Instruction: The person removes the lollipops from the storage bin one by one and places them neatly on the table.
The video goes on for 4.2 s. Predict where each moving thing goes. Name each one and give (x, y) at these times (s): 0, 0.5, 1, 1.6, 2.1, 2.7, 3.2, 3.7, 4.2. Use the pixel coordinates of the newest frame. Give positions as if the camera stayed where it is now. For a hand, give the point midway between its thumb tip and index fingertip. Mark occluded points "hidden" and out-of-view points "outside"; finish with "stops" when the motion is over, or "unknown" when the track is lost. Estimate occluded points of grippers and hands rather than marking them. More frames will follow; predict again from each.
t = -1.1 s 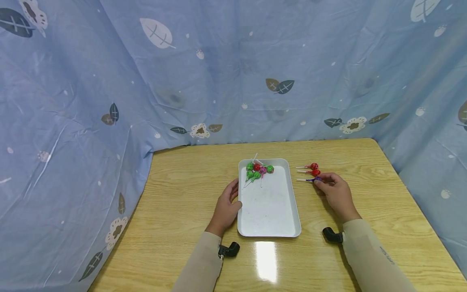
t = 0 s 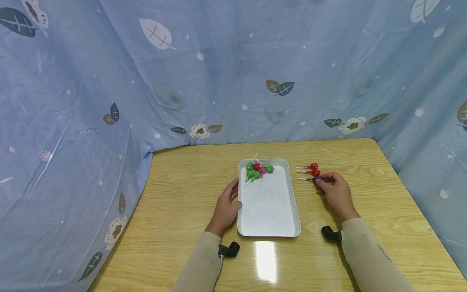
right hand: (321, 179) (323, 178) (324, 176) (318, 171) (306, 171) (287, 170) (274, 169) (269, 170) (266, 169)

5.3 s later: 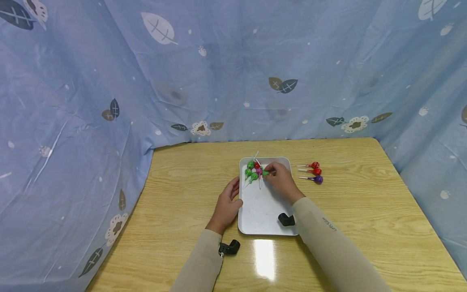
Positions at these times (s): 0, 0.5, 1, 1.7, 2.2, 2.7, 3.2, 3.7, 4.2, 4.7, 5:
green lollipop: (266, 173) (265, 173) (266, 170) (266, 166) (269, 166) (273, 166) (277, 168) (281, 170) (287, 171) (297, 172) (303, 175)
right hand: (266, 174) (266, 175) (266, 172) (268, 168) (271, 167) (276, 165) (280, 167) (285, 170) (291, 172) (302, 172) (308, 175)

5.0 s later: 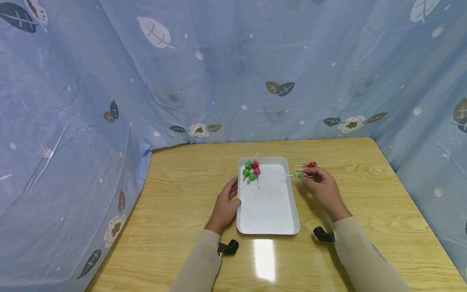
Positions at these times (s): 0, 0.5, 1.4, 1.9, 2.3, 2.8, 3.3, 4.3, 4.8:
green lollipop: (300, 175) (308, 176) (314, 184) stops
right hand: (305, 174) (313, 177) (320, 183) (322, 183) (321, 184) (320, 184) (321, 184) (323, 183) (323, 179)

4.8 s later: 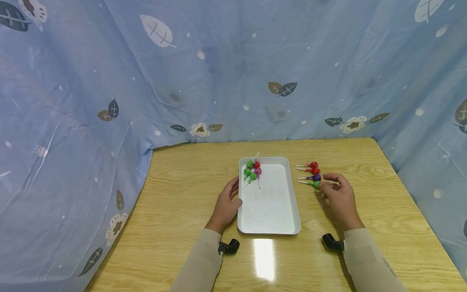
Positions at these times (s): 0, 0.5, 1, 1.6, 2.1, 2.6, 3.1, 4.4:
right hand: (325, 179) (321, 175) (309, 175) (296, 174) (284, 175) (276, 174) (267, 173) (257, 170)

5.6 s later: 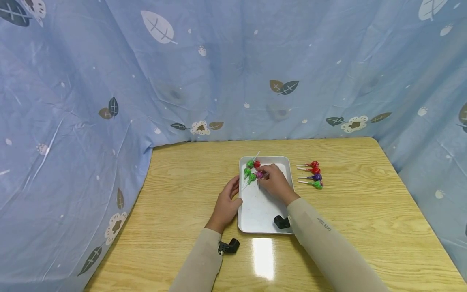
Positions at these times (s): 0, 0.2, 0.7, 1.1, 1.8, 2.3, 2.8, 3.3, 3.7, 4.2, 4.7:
pink lollipop: (260, 174) (261, 175) (258, 178) (262, 177) (266, 174) (264, 168) (268, 168) (273, 168) (277, 171) (284, 175) (292, 177)
right hand: (259, 177) (259, 178) (263, 179) (261, 179) (263, 175) (265, 168) (268, 168) (274, 169) (278, 171) (285, 176) (293, 178)

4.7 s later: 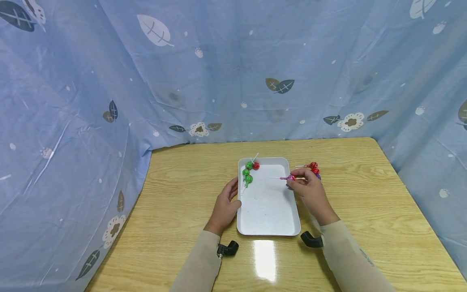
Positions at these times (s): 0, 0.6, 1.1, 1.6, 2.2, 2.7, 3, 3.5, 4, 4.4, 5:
pink lollipop: (290, 178) (297, 183) (304, 184) (314, 185) (318, 189) (318, 191) stops
right hand: (291, 179) (298, 183) (306, 183) (316, 184) (320, 188) (320, 190) (320, 190) (321, 191) (322, 190) (323, 190) (325, 185)

